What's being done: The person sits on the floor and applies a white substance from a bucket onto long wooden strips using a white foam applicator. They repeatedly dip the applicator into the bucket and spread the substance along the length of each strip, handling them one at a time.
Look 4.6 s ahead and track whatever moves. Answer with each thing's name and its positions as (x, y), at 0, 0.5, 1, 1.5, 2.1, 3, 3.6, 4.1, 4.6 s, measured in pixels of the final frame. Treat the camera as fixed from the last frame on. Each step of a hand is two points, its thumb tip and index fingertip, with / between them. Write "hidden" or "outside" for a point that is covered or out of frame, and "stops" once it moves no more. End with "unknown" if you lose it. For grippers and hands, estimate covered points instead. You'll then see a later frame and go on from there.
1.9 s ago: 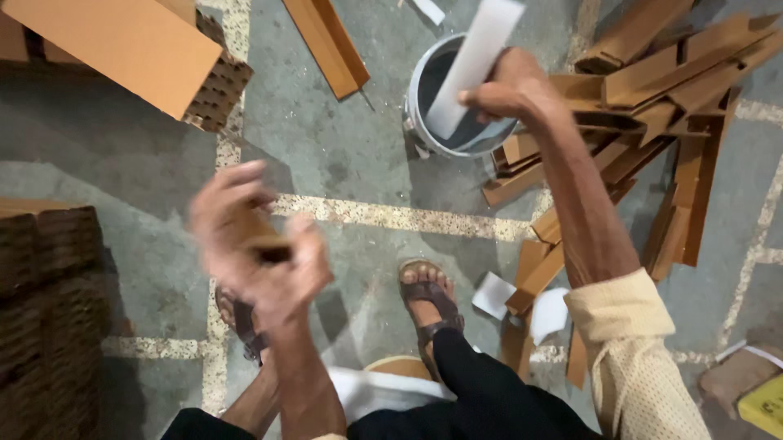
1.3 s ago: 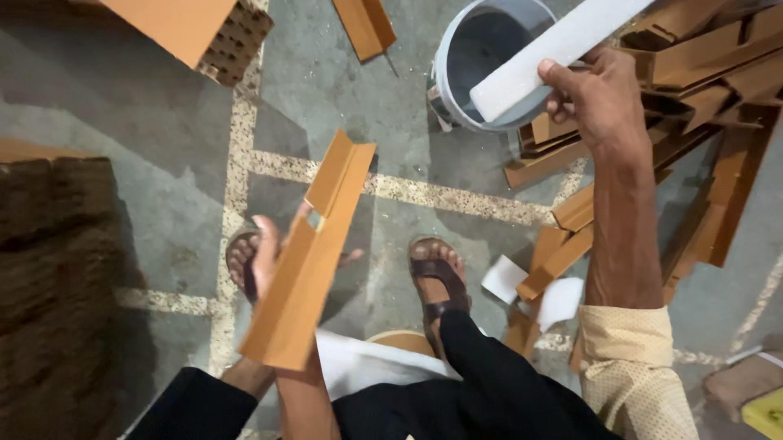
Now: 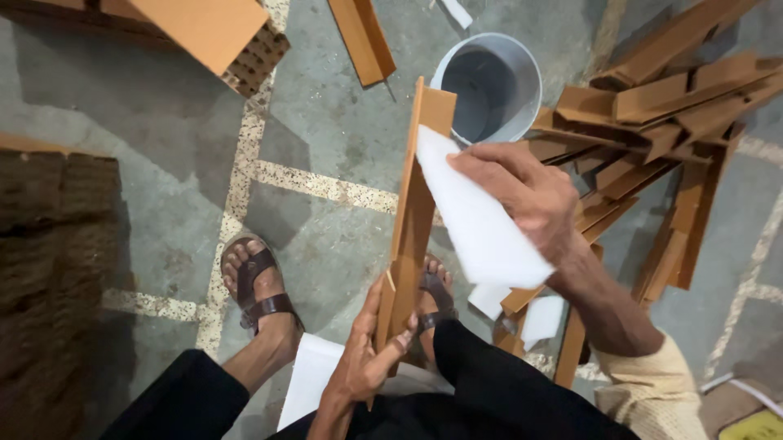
brown notched L-shaped strip: (414, 220) (432, 237) (463, 245) (448, 235) (465, 261) (476, 244) (465, 228) (489, 252) (464, 217)
white foam applicator strip: (480, 220) (659, 91) (568, 46) (513, 172) (655, 111) outside (741, 182) (772, 122) (719, 130)
left hand: (403, 339)/(391, 268) (422, 351)/(417, 277) (440, 328)/(448, 254) (431, 293)/(435, 235) (395, 296)/(459, 313) (394, 304)/(452, 317) (404, 283)/(452, 277) (421, 318)/(476, 290) (394, 300)/(447, 283)
right hand: (452, 189)/(461, 159) (550, 129)/(573, 78) (529, 110)/(522, 81) (492, 223)/(475, 195) (565, 137)/(561, 129) (675, 96)/(683, 98) (619, 188)/(635, 145) (661, 118)/(655, 103) (637, 116)/(650, 101)

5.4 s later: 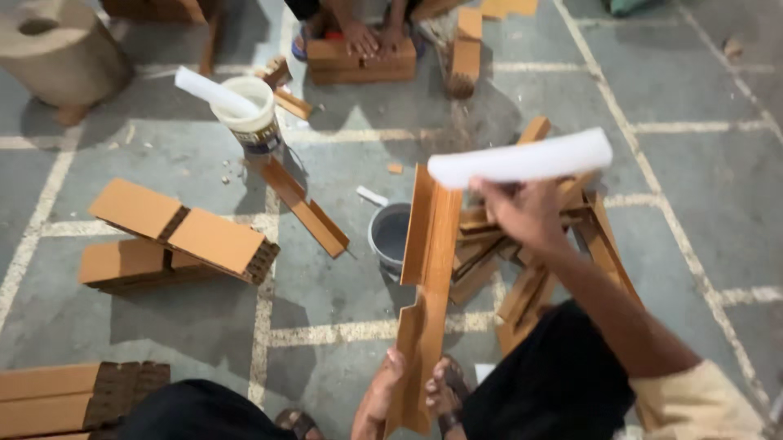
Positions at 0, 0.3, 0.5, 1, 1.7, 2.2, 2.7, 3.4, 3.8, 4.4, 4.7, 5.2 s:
brown notched L-shaped strip: (427, 293) (428, 299) (429, 298) (438, 306) (428, 303) (425, 300) (411, 296) (400, 286) (378, 320) (399, 351) (397, 332) (399, 335)
white foam applicator strip: (520, 161) (512, 167) (485, 255) (522, 173) (499, 182) (504, 172) (444, 224) (433, 216) (443, 201) (414, 215) (419, 232) (436, 213)
left hand: (388, 351)/(431, 347) (387, 354)/(437, 356) (387, 351)/(434, 351) (399, 363)/(433, 334) (410, 365)/(415, 318) (408, 366)/(412, 317) (397, 354)/(401, 310) (393, 346)/(393, 300) (377, 342)/(383, 323) (394, 398)/(426, 404) (393, 383)/(427, 390) (394, 388)/(411, 377)
right hand: (475, 184)/(477, 167) (466, 188)/(471, 181) (449, 265)/(455, 262) (475, 197)/(478, 182) (486, 189)/(478, 181) (484, 179)/(482, 175) (442, 240)/(425, 235) (428, 235)/(416, 232) (438, 239)/(434, 225) (419, 232)/(420, 225) (425, 244)/(424, 244) (433, 219)/(437, 225)

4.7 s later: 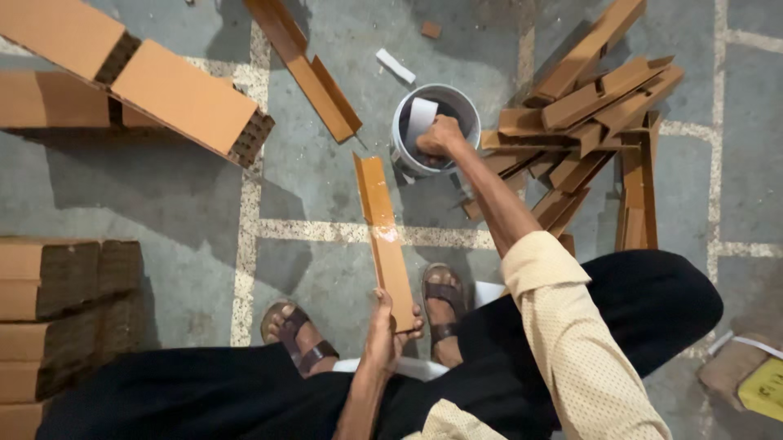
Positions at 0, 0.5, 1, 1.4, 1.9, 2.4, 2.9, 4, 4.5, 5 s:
brown notched L-shaped strip: (384, 240) (385, 243) (395, 240) (399, 243) (396, 241) (397, 242) (388, 232) stops
white foam applicator strip: (421, 122) (456, 104) (433, 167) (401, 223) (406, 174) (386, 179) (402, 189) (458, 192) (454, 205) (433, 220)
left hand: (375, 294)/(408, 301) (375, 298)/(393, 286) (390, 295)/(407, 294) (399, 297)/(409, 291) (392, 300)/(399, 289) (393, 299)/(398, 291) (382, 299)/(395, 294) (385, 296)/(391, 285) stops
right hand: (425, 139)/(424, 139) (451, 112)/(452, 120) (439, 183)/(439, 178) (407, 238)/(399, 225) (401, 189)/(402, 176) (394, 204)/(391, 188) (414, 222)/(400, 208) (441, 213)/(440, 219) (444, 214)/(446, 222) (431, 235)/(437, 241)

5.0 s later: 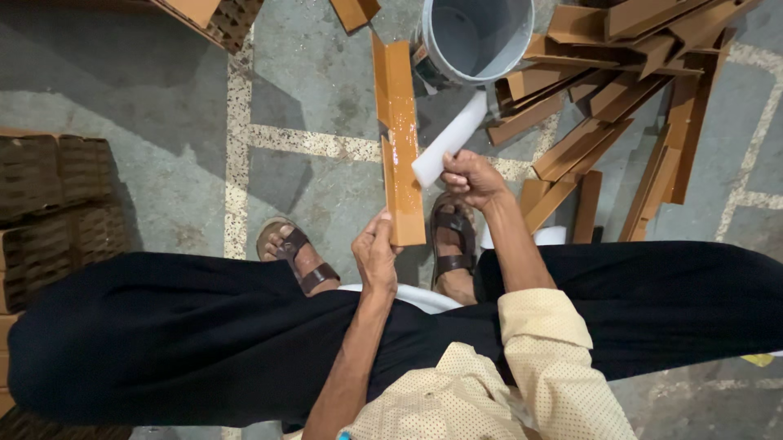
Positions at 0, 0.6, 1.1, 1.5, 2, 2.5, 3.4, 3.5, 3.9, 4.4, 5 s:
brown notched L-shaped strip: (400, 141) (406, 139) (404, 131) (409, 131) (399, 131) (377, 136) (375, 134) (374, 135) (386, 134) (401, 125) (405, 125)
white foam applicator strip: (450, 138) (460, 124) (426, 184) (461, 121) (498, 131) (478, 127) (434, 143) (434, 143) (488, 109) (418, 152) (484, 117)
left hand: (385, 216)/(396, 205) (398, 216)/(399, 205) (398, 214)/(394, 201) (405, 213)/(405, 207) (384, 216)/(395, 206) (366, 221)/(385, 212) (366, 222)/(387, 217) (367, 222)/(388, 217) (369, 220)/(393, 213) (394, 213)/(388, 200) (396, 213)/(390, 205)
right hand: (445, 155)/(451, 163) (441, 158)/(440, 138) (436, 220)/(431, 208) (443, 156)/(444, 145) (465, 176)/(465, 165) (467, 140)/(463, 148) (425, 153)/(420, 160) (422, 154)/(419, 160) (457, 133)/(460, 154) (421, 179)/(419, 162) (455, 157)/(457, 141)

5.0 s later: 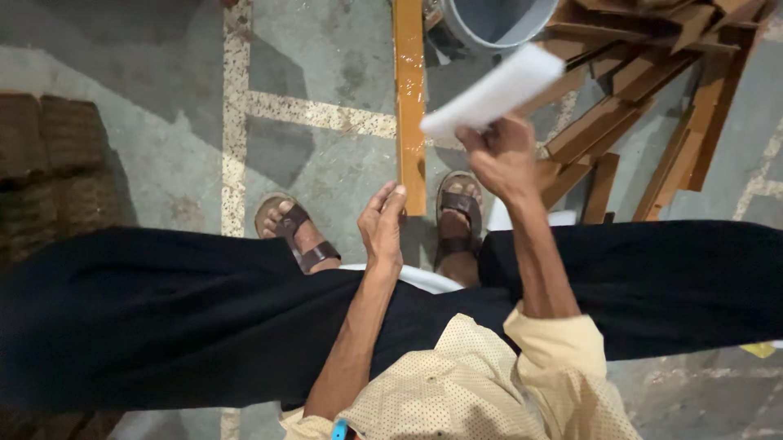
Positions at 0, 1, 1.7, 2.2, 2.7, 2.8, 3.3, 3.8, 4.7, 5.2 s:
brown notched L-shaped strip: (410, 100) (406, 104) (408, 103) (405, 104) (403, 107) (406, 107) (404, 177) (388, 171) (387, 152) (389, 149)
white foam applicator strip: (493, 90) (441, 179) (435, 199) (433, 195) (453, 185) (442, 191) (653, 119) outside outside (540, 1)
left hand: (399, 193)/(393, 184) (397, 192)/(384, 181) (394, 190)/(381, 181) (391, 188)/(377, 180) (394, 189)/(387, 178) (394, 187)/(390, 174) (368, 224)/(375, 196) (304, 210)/(315, 184) (331, 207)/(311, 158) (341, 200)/(315, 156)
right hand: (461, 134)/(464, 117) (439, 208)/(432, 195) (442, 221)/(429, 208) (433, 199)/(422, 189) (446, 200)/(437, 190) (445, 218)/(438, 207) (567, 131)/(577, 125) outside outside (538, 10)/(530, 16)

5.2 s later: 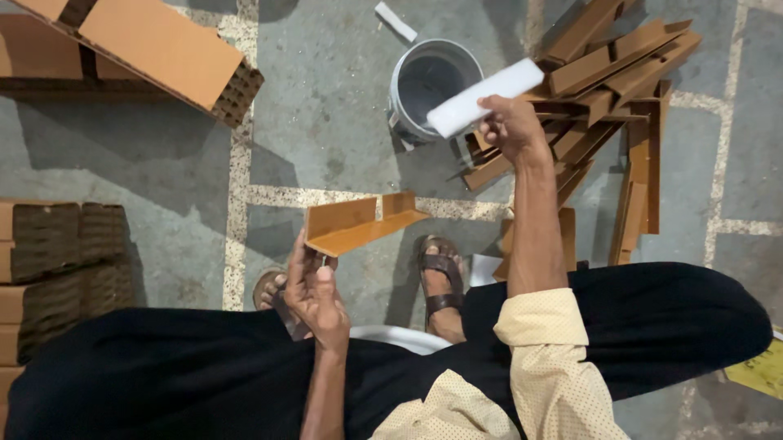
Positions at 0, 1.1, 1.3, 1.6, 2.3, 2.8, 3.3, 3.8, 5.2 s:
brown notched L-shaped strip: (365, 224) (360, 232) (355, 233) (358, 234) (358, 236) (356, 234) (366, 236) stops
white foam applicator strip: (485, 97) (444, 221) (438, 231) (432, 237) (465, 227) (440, 226) (441, 232) (435, 246) (436, 251)
left hand: (325, 269)/(304, 233) (334, 268)/(305, 240) (332, 267)/(303, 240) (331, 268)/(305, 241) (334, 272)/(306, 246) (330, 270)/(302, 247) (351, 275)/(325, 249) (360, 278)/(334, 250) (360, 278)/(333, 251)
right hand: (483, 103)/(480, 107) (428, 231)/(427, 236) (417, 242)/(419, 244) (415, 243)/(423, 233) (426, 231)/(432, 232) (412, 230)/(413, 229) (411, 237)/(411, 236) (400, 253)/(398, 255) (398, 258)/(399, 257)

